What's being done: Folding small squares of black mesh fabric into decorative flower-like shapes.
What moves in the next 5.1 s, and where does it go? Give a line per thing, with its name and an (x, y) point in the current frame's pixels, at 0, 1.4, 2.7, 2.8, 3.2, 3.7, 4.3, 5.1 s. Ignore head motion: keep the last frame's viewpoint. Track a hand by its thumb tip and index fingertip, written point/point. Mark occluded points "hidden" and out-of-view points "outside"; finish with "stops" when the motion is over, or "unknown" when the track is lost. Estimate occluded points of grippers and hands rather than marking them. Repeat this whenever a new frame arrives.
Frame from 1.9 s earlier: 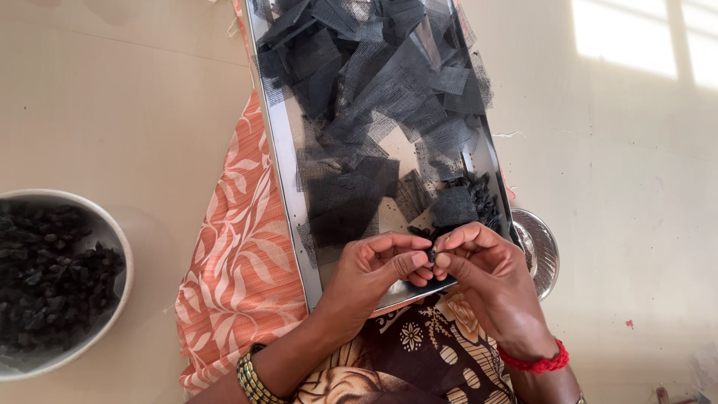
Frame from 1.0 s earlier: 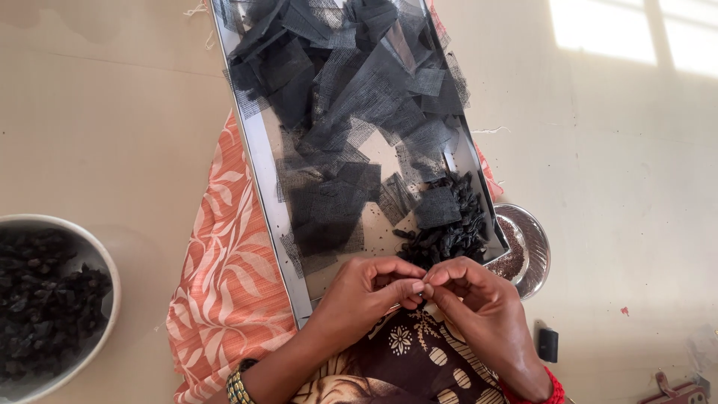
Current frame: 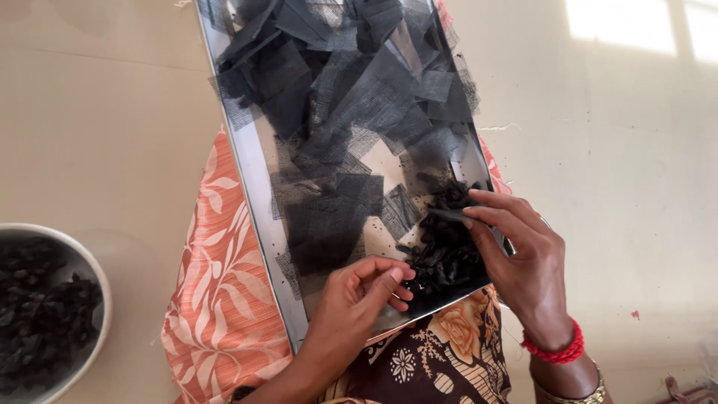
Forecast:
small black mesh square: (453, 215) (405, 285) (402, 292) (401, 293) (404, 293) (402, 296) (410, 294) (407, 289)
left hand: (396, 272)/(410, 272) (392, 275)/(409, 265) (389, 282)/(407, 268) (389, 282)/(405, 270) (391, 282)/(409, 276) (399, 285)/(417, 281) (399, 290)/(419, 283) (394, 278)/(414, 272)
right hand: (471, 228)/(465, 210) (483, 272)/(486, 254) (510, 274)/(506, 271) (514, 275)/(511, 271) (563, 259)/(555, 245) (432, 294)/(419, 283) (450, 290)/(439, 277) (557, 251)/(556, 243)

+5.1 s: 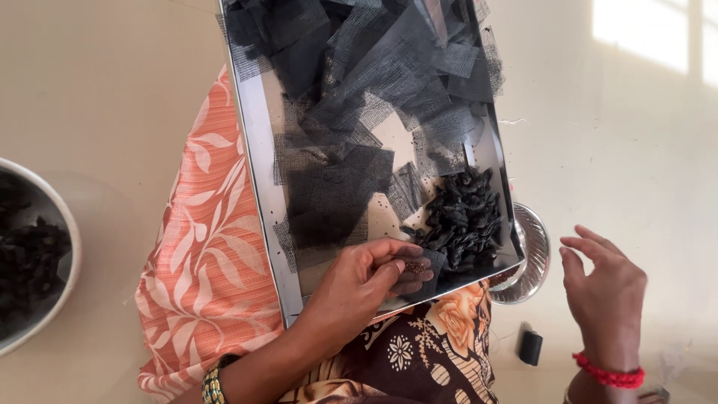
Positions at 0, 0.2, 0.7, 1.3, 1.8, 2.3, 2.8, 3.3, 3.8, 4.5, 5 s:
small black mesh square: (416, 272) (419, 266) (416, 266) (423, 272) (424, 270) (426, 272) (420, 272) (424, 270) (433, 266) (435, 272) (443, 262)
left hand: (402, 260)/(422, 256) (401, 258)/(421, 250) (403, 258)/(422, 250) (413, 264)/(424, 251) (410, 265)/(425, 258) (408, 267)/(422, 269) (406, 265)/(421, 264) (411, 263)/(418, 260) (433, 286)/(435, 258) (429, 275)/(427, 268) (424, 266)/(430, 251)
right hand: (566, 251)/(565, 243) (513, 260)/(509, 240) (449, 278)/(439, 252) (443, 275)/(436, 260) (446, 266)/(437, 256) (452, 268)/(439, 263) (444, 277)/(435, 261) (443, 276)/(433, 261) (462, 268)/(452, 256) (441, 276)/(433, 255) (459, 265)/(450, 252)

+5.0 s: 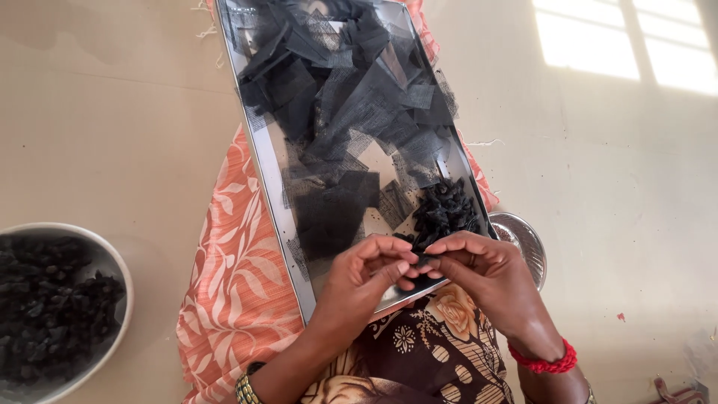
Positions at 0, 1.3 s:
left hand: (406, 264)/(410, 252) (418, 266)/(424, 259)

